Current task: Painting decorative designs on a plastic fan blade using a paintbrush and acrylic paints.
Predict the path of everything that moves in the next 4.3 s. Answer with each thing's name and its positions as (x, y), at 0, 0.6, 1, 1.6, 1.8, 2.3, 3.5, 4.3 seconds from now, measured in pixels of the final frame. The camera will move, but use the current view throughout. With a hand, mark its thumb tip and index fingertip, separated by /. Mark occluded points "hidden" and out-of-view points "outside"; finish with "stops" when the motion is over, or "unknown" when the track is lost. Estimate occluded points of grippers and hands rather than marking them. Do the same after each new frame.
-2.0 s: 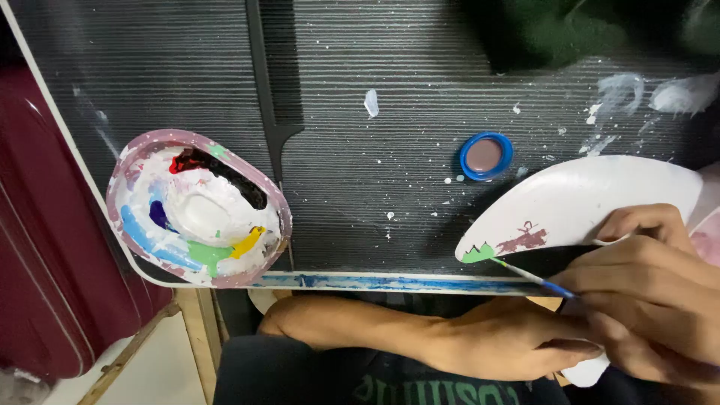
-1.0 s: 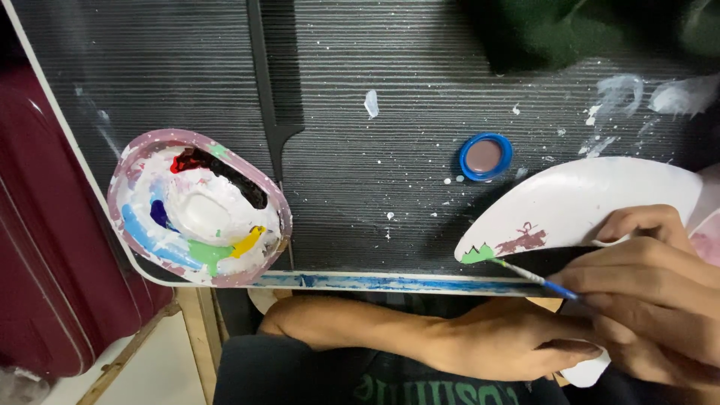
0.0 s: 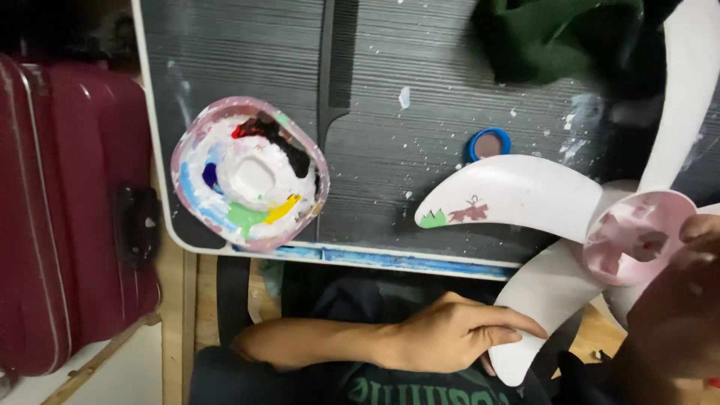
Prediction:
blue-handled paintbrush: (658, 238) (692, 219) (681, 234) (642, 284) (644, 284) (645, 278) (632, 265) hidden
pink-rimmed paint palette: (250, 174) (250, 174) (250, 174) (250, 174) (250, 174) (250, 174) (250, 174) (259, 186)
white plastic fan blade with pink hub: (639, 236) (637, 233) (622, 242) (625, 258) (629, 257) (623, 254) (620, 252) (612, 258)
left hand: (516, 336)/(540, 335) (476, 378)/(485, 345) outside outside outside outside/(326, 390) (291, 249)/(149, 184) (300, 254)/(133, 198)
right hand: (708, 256)/(680, 250) (700, 276)/(663, 247) (699, 271)/(684, 234) (585, 264)/(627, 237) (580, 264)/(628, 241) (582, 254)/(635, 232) (564, 254)/(607, 224) unknown

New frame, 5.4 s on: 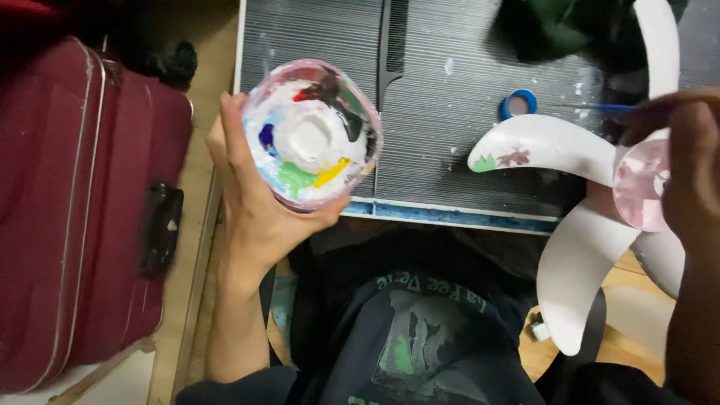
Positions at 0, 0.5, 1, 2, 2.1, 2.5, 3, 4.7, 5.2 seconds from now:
blue-handled paintbrush: (636, 109) (642, 85) (627, 89) (619, 97) (616, 101) (610, 108) (599, 114) hidden (603, 117)
pink-rimmed paint palette: (309, 135) (314, 123) (321, 108) (333, 82) (329, 90) (335, 77) (335, 77) (330, 68) (340, 72)
left hand: (348, 196)/(224, 104) (350, 180)/(237, 98) (355, 172)/(249, 89) (354, 179)/(261, 45) (356, 179)/(256, 58) (346, 183)/(263, 33) (353, 169)/(267, 45) (371, 162)/(285, 40) (362, 170)/(277, 36)
right hand: (690, 106)/(640, 128) (597, 77)/(586, 92) (595, 87)/(582, 83) (599, 102)/(582, 85) (601, 102)/(584, 90) (610, 97)/(591, 108) (604, 105)/(594, 118) unknown

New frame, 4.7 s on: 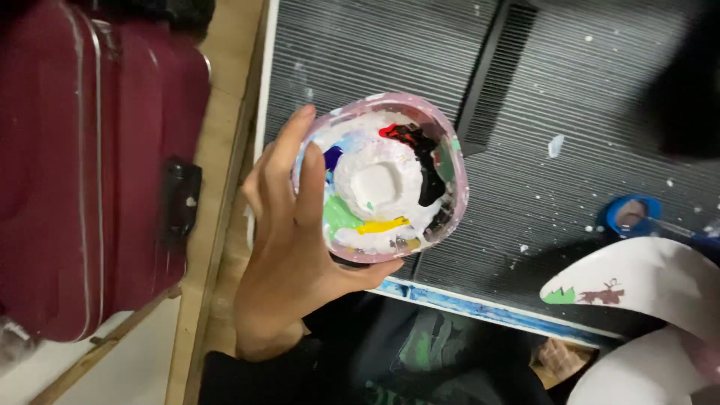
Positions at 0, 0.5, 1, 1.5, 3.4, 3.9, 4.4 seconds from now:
blue-handled paintbrush: hidden outside outside outside hidden (592, 356) (604, 354)
pink-rimmed paint palette: (379, 180) (377, 187) (373, 188) (373, 186) (406, 203) (441, 263) (450, 285)
left hand: (413, 253)/(315, 153) (400, 260)/(305, 141) (406, 266)/(304, 132) (397, 265)/(294, 135) (433, 288)/(339, 164) (469, 329)/(398, 250) (469, 345)/(413, 286)

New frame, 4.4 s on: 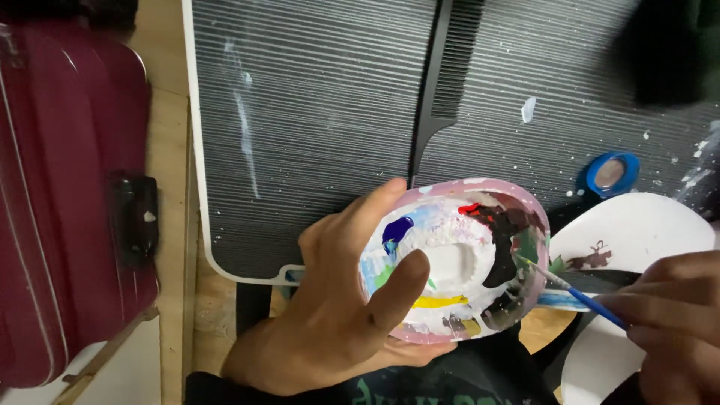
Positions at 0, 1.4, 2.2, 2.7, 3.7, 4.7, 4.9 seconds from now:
blue-handled paintbrush: (608, 314) (586, 342) (587, 327) (598, 326) (613, 306) (607, 311) (609, 311)
left hand: (475, 323)/(417, 263) (471, 335)/(415, 260) (468, 340)/(419, 258) (464, 336)/(422, 259) (442, 304)/(425, 249) (470, 335)/(418, 262) (467, 333)/(419, 261)
right hand: (619, 356)/(627, 350) (616, 373)/(609, 366) (634, 353)/(612, 351) (644, 335)/(637, 366) (672, 317)/(630, 329) (660, 328)/(620, 331) (669, 319)/(622, 332)

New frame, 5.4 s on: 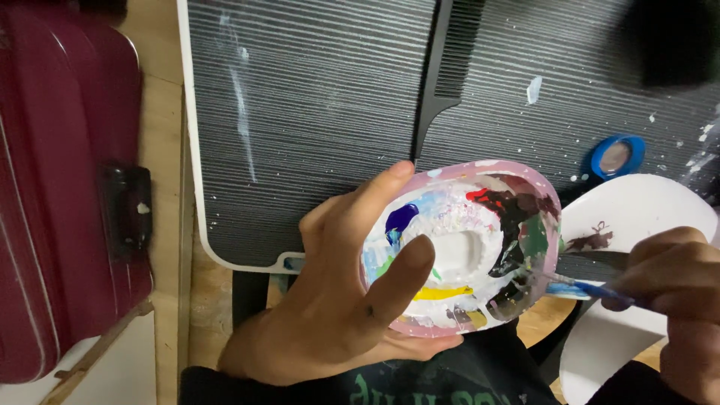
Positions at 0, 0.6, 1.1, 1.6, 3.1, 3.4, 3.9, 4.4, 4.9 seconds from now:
blue-handled paintbrush: (621, 298) (630, 293) (626, 292) (616, 293) (571, 306) (491, 350) (467, 354) (465, 348) (461, 349)
pink-rimmed paint palette: (459, 249) (458, 251) (462, 249) (460, 249) (444, 261) (441, 263) stops
left hand: (475, 321)/(421, 249) (474, 327)/(420, 250) (478, 324)/(423, 245) (476, 326)/(424, 247) (464, 356)/(399, 262) (454, 362)/(403, 262) (441, 378)/(404, 265) (451, 367)/(398, 271) (451, 373)/(400, 271)
right hand: (665, 322)/(651, 318) (690, 270)/(634, 288) (680, 295)/(645, 310) (655, 299)/(613, 307) (584, 297)/(553, 298) (515, 373)/(488, 343) (491, 372)/(464, 329) (492, 367)/(466, 332) (489, 387)/(476, 366)

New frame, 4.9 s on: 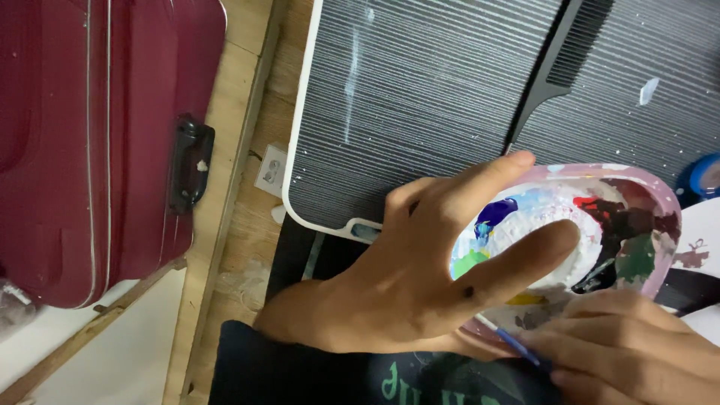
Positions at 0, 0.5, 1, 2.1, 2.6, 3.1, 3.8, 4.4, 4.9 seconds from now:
blue-handled paintbrush: (533, 358) (535, 361) (540, 358) (547, 365) (539, 362) (542, 368) (542, 360) (535, 366) (515, 347)
pink-rimmed paint palette: (565, 254) (563, 254) (563, 254) (577, 267) (567, 262) stops
left hand: (544, 376)/(550, 247) (539, 367)/(552, 248) (541, 376)/(550, 246) (545, 391)/(564, 264) (542, 368)/(555, 261) (539, 392)/(554, 258) (536, 397)/(555, 259) (537, 373)/(549, 257) (542, 362)/(556, 262)
right hand: (564, 404)/(550, 379) (565, 403)/(546, 371) (562, 400)/(554, 384) outside/(551, 387) outside/(546, 380) (564, 392)/(546, 342) outside/(550, 373) (560, 393)/(534, 340) outside/(531, 348)

